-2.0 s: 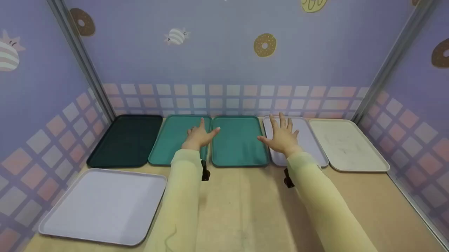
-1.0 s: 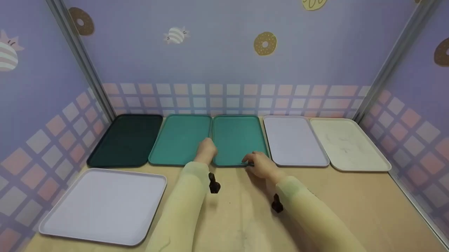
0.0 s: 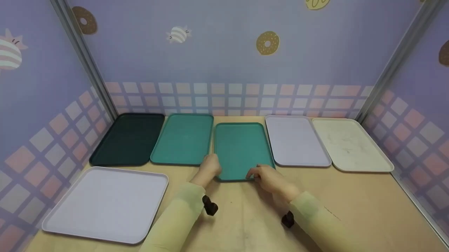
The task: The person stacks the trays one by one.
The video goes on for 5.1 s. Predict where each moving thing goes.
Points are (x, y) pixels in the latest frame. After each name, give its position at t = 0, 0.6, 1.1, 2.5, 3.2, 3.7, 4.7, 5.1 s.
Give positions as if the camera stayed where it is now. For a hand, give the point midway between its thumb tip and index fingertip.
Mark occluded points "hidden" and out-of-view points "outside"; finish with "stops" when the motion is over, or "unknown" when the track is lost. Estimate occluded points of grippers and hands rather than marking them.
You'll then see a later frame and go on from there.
teal tray: (243, 150) (242, 163) (242, 170) (242, 174) stops
lavender tray: (297, 140) (297, 140) (297, 140) (297, 140) (299, 146) (304, 161) (309, 174) (310, 174)
left hand: (215, 162) (207, 171) (208, 179) stops
right hand: (249, 174) (272, 167) (272, 178) (292, 163) (296, 170) (304, 190) (331, 170) unknown

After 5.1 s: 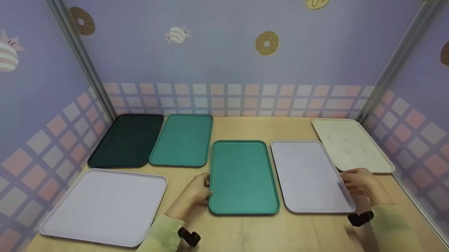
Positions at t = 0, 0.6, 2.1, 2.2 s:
lavender tray: (310, 175) (310, 175) (300, 163) (295, 162)
left hand: (208, 181) (209, 182) (206, 163) (209, 159)

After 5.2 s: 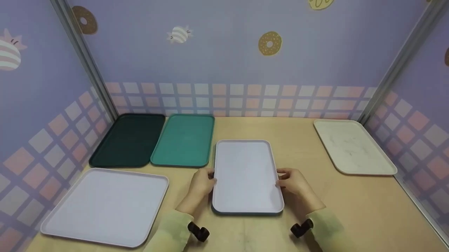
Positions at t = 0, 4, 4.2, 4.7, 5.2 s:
lavender tray: (246, 175) (258, 166) stops
lavender tray: (108, 206) hidden (124, 188) (163, 182) (186, 180)
right hand: (273, 175) (278, 161) (264, 157) (221, 159) (218, 164)

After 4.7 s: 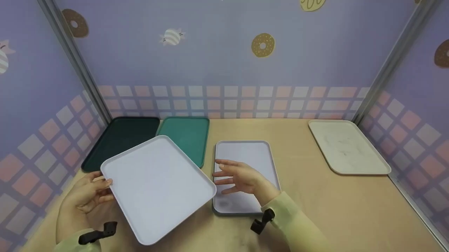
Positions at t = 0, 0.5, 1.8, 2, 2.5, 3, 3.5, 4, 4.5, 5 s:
lavender tray: (156, 186) (180, 183) (241, 167) (246, 170) (248, 173) stops
left hand: (111, 173) (136, 160) (203, 156) (209, 159) (213, 163) (213, 164) (213, 165) (214, 168) stops
right hand: (215, 161) (212, 166) (269, 158) (272, 161) (274, 167) (275, 170) (274, 170) (277, 163) (317, 155) (336, 170)

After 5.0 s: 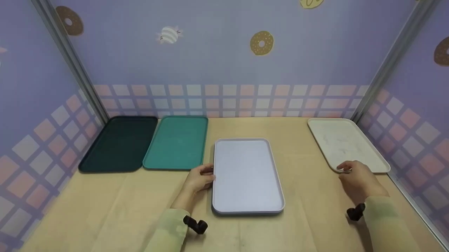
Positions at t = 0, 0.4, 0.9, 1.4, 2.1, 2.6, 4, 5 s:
stained white tray: (347, 145) (346, 145) (337, 154) (324, 167) (320, 174) (320, 174) (324, 172) (310, 162)
left hand: (213, 169) (213, 169) (213, 169) (213, 168) (213, 169) (213, 169) (260, 160) (270, 154)
right hand: (335, 169) (334, 171) (324, 181) (312, 200) (305, 201) (349, 167) (351, 168) (338, 162)

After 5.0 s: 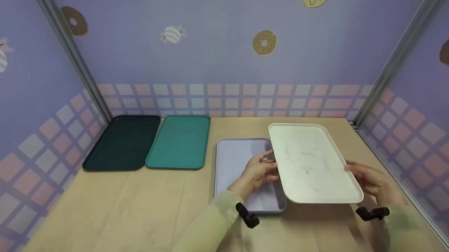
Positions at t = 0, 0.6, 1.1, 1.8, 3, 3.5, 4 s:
stained white tray: (312, 162) (287, 161) (266, 163) (249, 170) stops
left hand: (272, 154) (249, 154) (228, 157) (214, 161) (214, 164) (213, 163) (190, 161)
right hand: (340, 162) (315, 158) (292, 161) (277, 167) stops

